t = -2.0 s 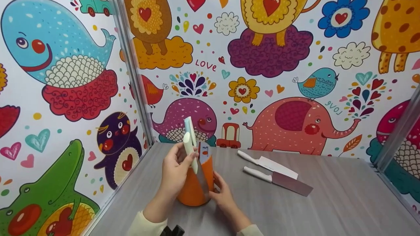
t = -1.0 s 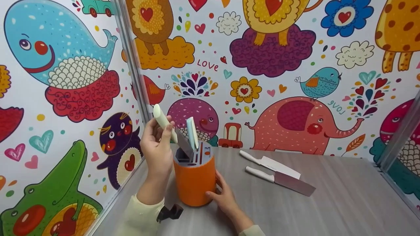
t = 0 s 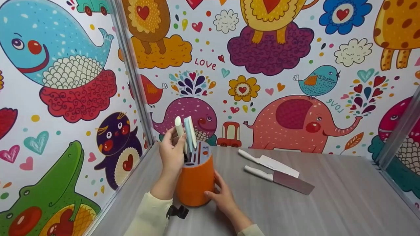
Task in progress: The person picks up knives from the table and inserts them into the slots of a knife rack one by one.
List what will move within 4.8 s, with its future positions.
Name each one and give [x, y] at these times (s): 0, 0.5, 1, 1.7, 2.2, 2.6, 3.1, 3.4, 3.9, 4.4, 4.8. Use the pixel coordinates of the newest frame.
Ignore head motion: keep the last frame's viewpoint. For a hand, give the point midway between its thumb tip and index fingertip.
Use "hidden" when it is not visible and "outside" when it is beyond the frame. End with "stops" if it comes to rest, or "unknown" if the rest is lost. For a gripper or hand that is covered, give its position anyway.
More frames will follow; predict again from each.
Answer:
steel cleaver with white handle: [278, 178] [278, 178] [278, 178] [278, 178] [278, 178] [278, 178] [278, 178] [279, 178] [279, 185] [279, 189] [277, 191]
left hand: [183, 132] [184, 139] [183, 143] [182, 165] [185, 169] stops
right hand: [208, 182] [208, 182] [208, 182] [208, 182] [208, 181] [224, 180] [255, 177] [254, 181] [259, 185] [256, 187] [257, 188]

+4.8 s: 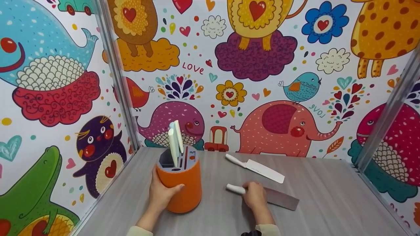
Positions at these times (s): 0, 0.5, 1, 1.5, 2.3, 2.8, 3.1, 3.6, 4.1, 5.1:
steel cleaver with white handle: [264, 195] [263, 183] [254, 176] [241, 175] [205, 191] [200, 195] [196, 194] [191, 195] [186, 181] [174, 135]
left hand: [170, 175] [170, 175] [170, 175] [155, 167] [190, 177] [198, 181] [194, 180] [190, 175] [183, 160] [164, 119]
right hand: [243, 193] [250, 176] [255, 165] [242, 166] [199, 181] [193, 186] [192, 186] [200, 185] [196, 188] [194, 187]

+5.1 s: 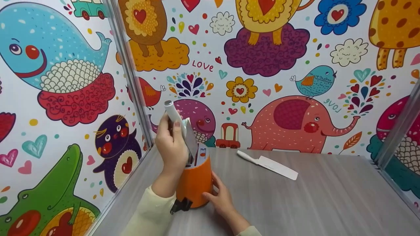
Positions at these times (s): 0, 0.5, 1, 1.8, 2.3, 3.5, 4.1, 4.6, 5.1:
steel cleaver with white handle: [184, 133] [189, 136] [193, 137] [197, 137] [197, 137] [195, 142] stops
left hand: [175, 118] [181, 121] [189, 129] [196, 135] [192, 139] [181, 172] stops
right hand: [206, 183] [206, 183] [206, 183] [206, 184] [206, 184] [206, 184] [240, 176] [250, 167] [248, 167]

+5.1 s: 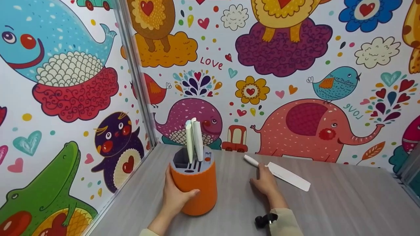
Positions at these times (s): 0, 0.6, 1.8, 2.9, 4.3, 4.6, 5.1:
all-white knife: [275, 170] [277, 180] [267, 186] [208, 213] [193, 179] [182, 154] [180, 138]
left hand: [184, 177] [184, 177] [184, 176] [206, 183] [194, 156] [182, 133] [179, 120]
right hand: [256, 174] [259, 181] [257, 177] [201, 197] [211, 190] stops

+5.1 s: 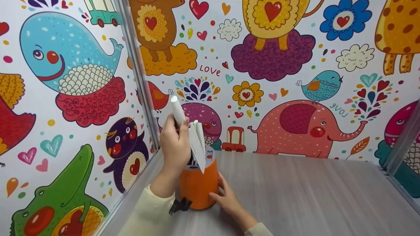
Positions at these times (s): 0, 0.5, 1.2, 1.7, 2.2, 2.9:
all-white knife: [188, 133] [194, 127] [198, 136] [198, 140] [199, 143] [202, 149]
left hand: [185, 120] [193, 110] [197, 126] [198, 135] [200, 137] [204, 151]

